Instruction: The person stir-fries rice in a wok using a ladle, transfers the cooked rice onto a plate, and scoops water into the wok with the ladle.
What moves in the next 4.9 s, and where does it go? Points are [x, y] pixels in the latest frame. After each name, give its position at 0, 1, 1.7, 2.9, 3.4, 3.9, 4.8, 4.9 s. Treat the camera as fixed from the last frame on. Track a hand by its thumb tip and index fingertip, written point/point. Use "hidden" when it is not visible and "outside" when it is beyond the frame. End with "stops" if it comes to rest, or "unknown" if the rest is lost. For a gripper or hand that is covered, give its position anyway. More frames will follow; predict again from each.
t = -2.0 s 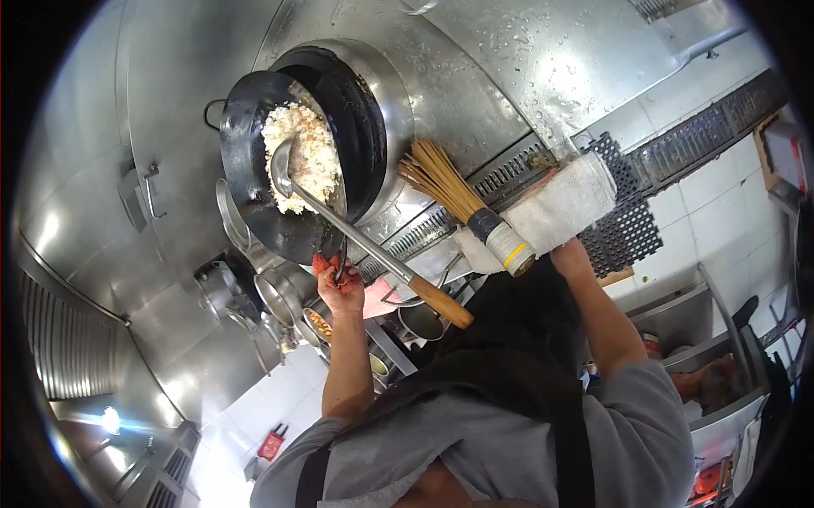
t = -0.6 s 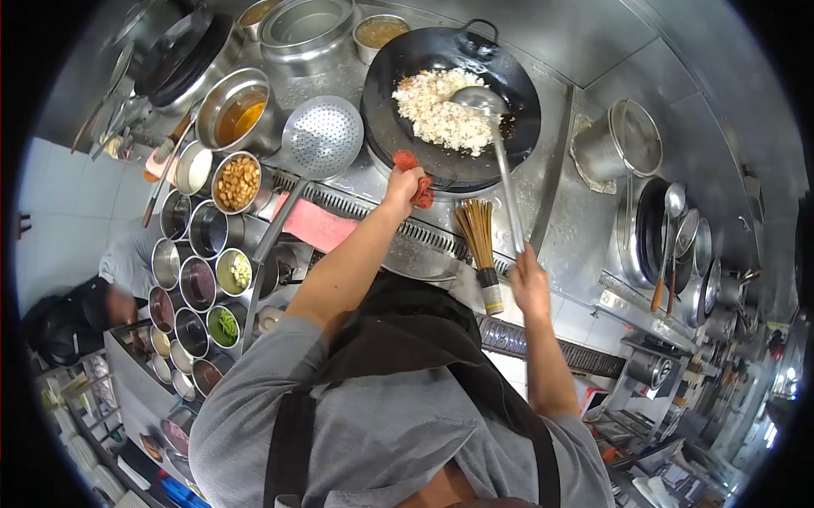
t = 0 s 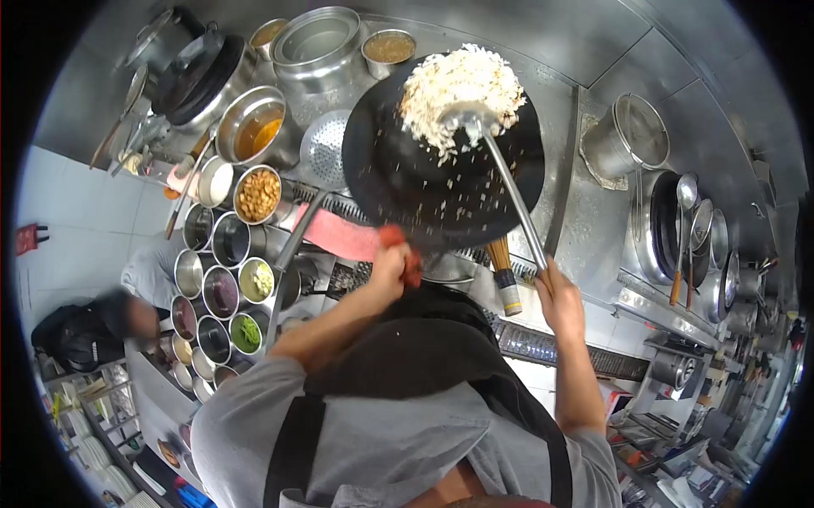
black wok: [443, 152] [457, 107] stops
steel ladle with wooden handle: [507, 182] [505, 163] [504, 120] [514, 129] [515, 146] [502, 136] [527, 164] [518, 185]
red cloth: [401, 251] [422, 176] stops
fried rice: [460, 91] [450, 110] [453, 103] [454, 106] [454, 109] [458, 108] [449, 107] [450, 99]
left hand: [414, 247]/[412, 234] [429, 172]/[427, 166] stops
right hand: [541, 277]/[549, 255] [520, 224]/[514, 219] [522, 186]/[524, 171] [532, 192]/[536, 178] [534, 211]/[534, 199] [526, 192]/[533, 177] [551, 242]/[549, 230] [541, 244]/[542, 234]

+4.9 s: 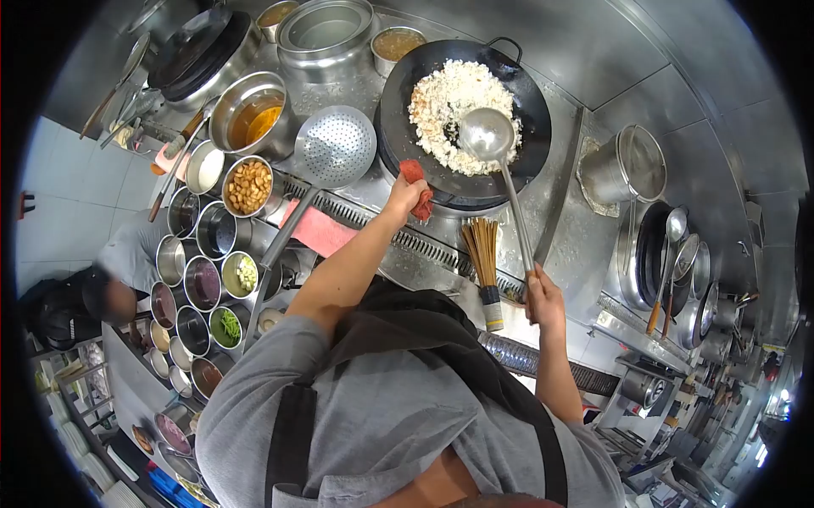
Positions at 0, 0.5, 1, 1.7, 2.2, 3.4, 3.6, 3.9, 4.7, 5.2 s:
steel ladle with wooden handle: [515, 207] [503, 133] [509, 98] [510, 84] [527, 94] [508, 107] [537, 97] [524, 110] [536, 117] [542, 92]
fried rice: [459, 112] [457, 117] [446, 102] [453, 100] [452, 99] [462, 99] [466, 105] [468, 107] [466, 91] [462, 93]
right hand: [532, 270]/[533, 259] [522, 134]/[526, 142] [527, 62]/[536, 76] [512, 37]/[522, 48] [603, 25]/[610, 41] [552, 71]/[559, 87] [556, 50]/[562, 64] [563, 78]/[568, 92] [593, 90]/[601, 106] [593, 54]/[599, 70]

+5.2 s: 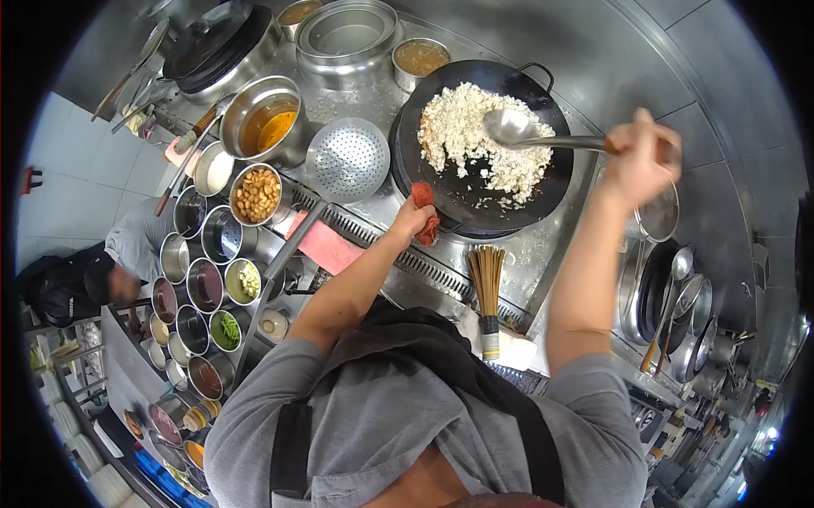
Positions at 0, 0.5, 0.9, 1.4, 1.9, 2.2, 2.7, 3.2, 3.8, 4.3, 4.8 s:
black wok: [486, 145] [485, 146] [483, 147] [477, 171] [474, 174] [462, 192] [467, 178] [484, 148] stops
steel ladle with wooden handle: [567, 142] [524, 152] [534, 131] [539, 168] [526, 185] [573, 206] [576, 190] [653, 176] [576, 113] [513, 127] [564, 121]
red cloth: [426, 210] [426, 210] [427, 212] [422, 235] [416, 237] [406, 248] [410, 242] [427, 215] stops
fried rice: [483, 135] [479, 139] [478, 144] [459, 196] [472, 180] [462, 196] [473, 166] [503, 173] [474, 146] [472, 150] [486, 154]
left hand: [433, 205]/[433, 197] [433, 205]/[432, 198] [433, 208]/[432, 204] [431, 236]/[430, 233] [420, 243]/[420, 237] [415, 240]/[414, 238] [419, 238]/[421, 234] [436, 214]/[437, 208] [437, 210]/[433, 198] [436, 208]/[431, 199] [431, 205]/[429, 193]
right hand: [627, 108]/[631, 126] [542, 123]/[549, 137] [592, 83]/[596, 102] [628, 77]/[639, 102] [590, 93]/[597, 114] [677, 92]/[682, 123] [659, 84]/[666, 111] [767, 169]/[761, 188] [640, 64]/[641, 87] [546, 77]/[553, 94] [596, 42]/[601, 60]

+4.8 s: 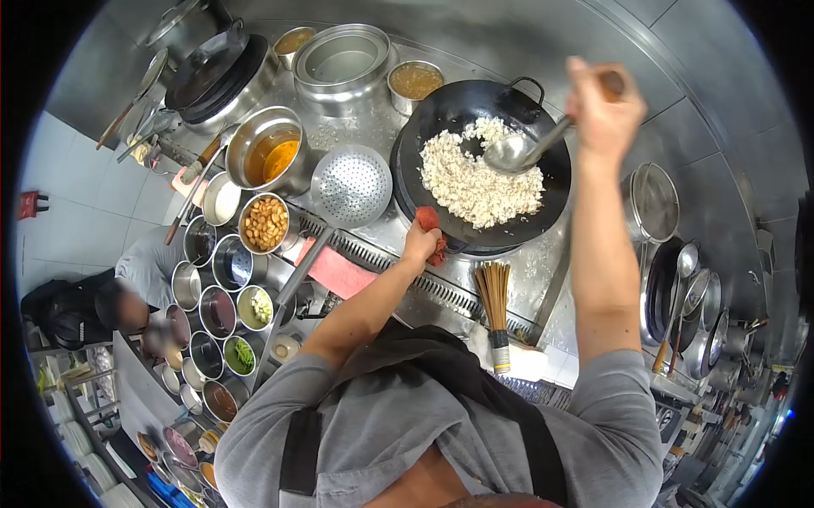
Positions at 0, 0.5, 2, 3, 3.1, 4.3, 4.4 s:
black wok: [485, 164] [481, 184] [482, 177] [477, 169] [475, 174] [489, 197] [483, 214]
steel ladle with wooden handle: [551, 137] [541, 231] [515, 215] [474, 207] [475, 226] [539, 260] [544, 257]
red cloth: [432, 232] [418, 240] [419, 236] [434, 232] [432, 234] [440, 261] [438, 302]
fried rice: [480, 177] [481, 200] [480, 189] [469, 189] [477, 191] [483, 191] [496, 176]
left hand: [435, 226]/[431, 214] [427, 240]/[429, 234] [428, 235]/[426, 227] [431, 225]/[430, 221] [433, 227]/[432, 223] [450, 255]/[447, 253] [448, 294]/[449, 284]
right hand: [575, 57]/[581, 73] [573, 255]/[573, 260] [524, 303]/[531, 279] [497, 286]/[506, 259] [510, 312]/[516, 284] [566, 330]/[572, 311] [555, 331]/[565, 311]

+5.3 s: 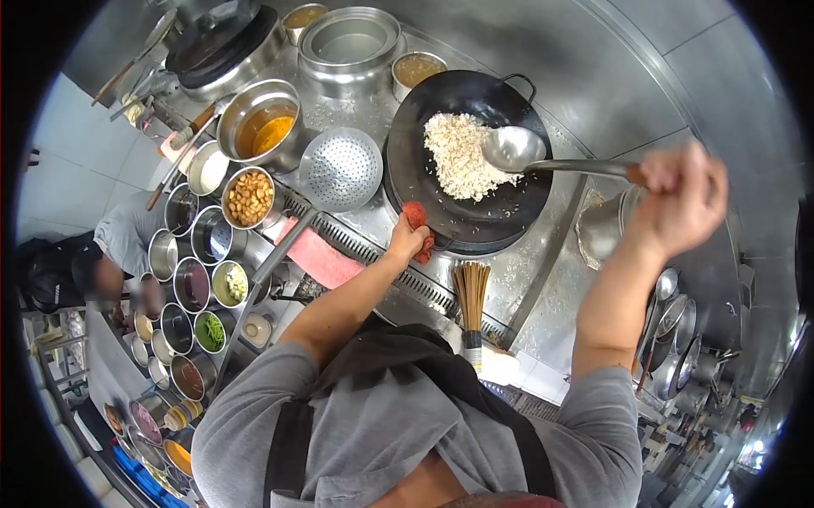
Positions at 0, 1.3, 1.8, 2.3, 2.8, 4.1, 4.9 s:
steel ladle with wooden handle: [579, 166] [544, 124] [566, 164] [523, 180] [555, 201] [556, 177] [552, 161]
right hand: [696, 142]/[686, 162] [638, 100]/[638, 121] [656, 121]/[651, 142] [556, 154]/[556, 169] [640, 176]/[639, 197] [633, 151]/[631, 168] [634, 146]/[630, 163]

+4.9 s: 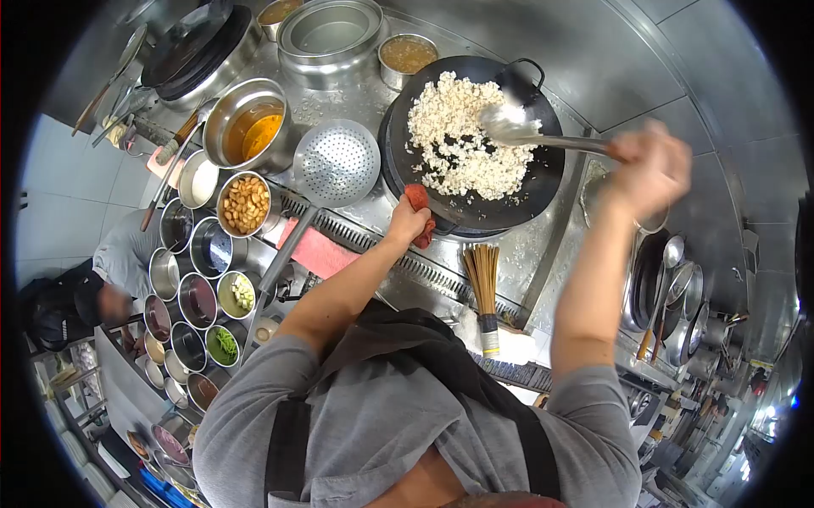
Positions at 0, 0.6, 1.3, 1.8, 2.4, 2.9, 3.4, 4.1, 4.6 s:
black wok: [476, 142] [477, 145] [475, 143] [477, 145] [478, 144] [447, 215] [460, 218] [471, 175] [472, 137]
steel ladle with wooden handle: [566, 142] [561, 141] [525, 156] [545, 162] [593, 138] [618, 241] [610, 229] [568, 204] [617, 143]
red cloth: [421, 211] [420, 210] [420, 212] [419, 210] [420, 211] [397, 301] [399, 299] [419, 256] [420, 208]
fried rice: [469, 137] [474, 143] [469, 144] [472, 149] [480, 150] [443, 235] [496, 240] [490, 192] [489, 159]
left hand: [421, 207]/[414, 196] [421, 207]/[414, 196] [422, 204]/[416, 194] [419, 210]/[412, 199] [422, 205]/[412, 197] [411, 281]/[410, 270] [409, 289]/[407, 278] [426, 252]/[425, 238] [427, 206]/[420, 195]
right hand: [650, 125]/[646, 143] [586, 91]/[592, 109] [546, 135]/[551, 148] [563, 128]/[571, 146] [684, 138]/[679, 162] [779, 132]/[763, 135] [760, 184]/[752, 198] [637, 117]/[637, 134] [741, 144]/[731, 166]

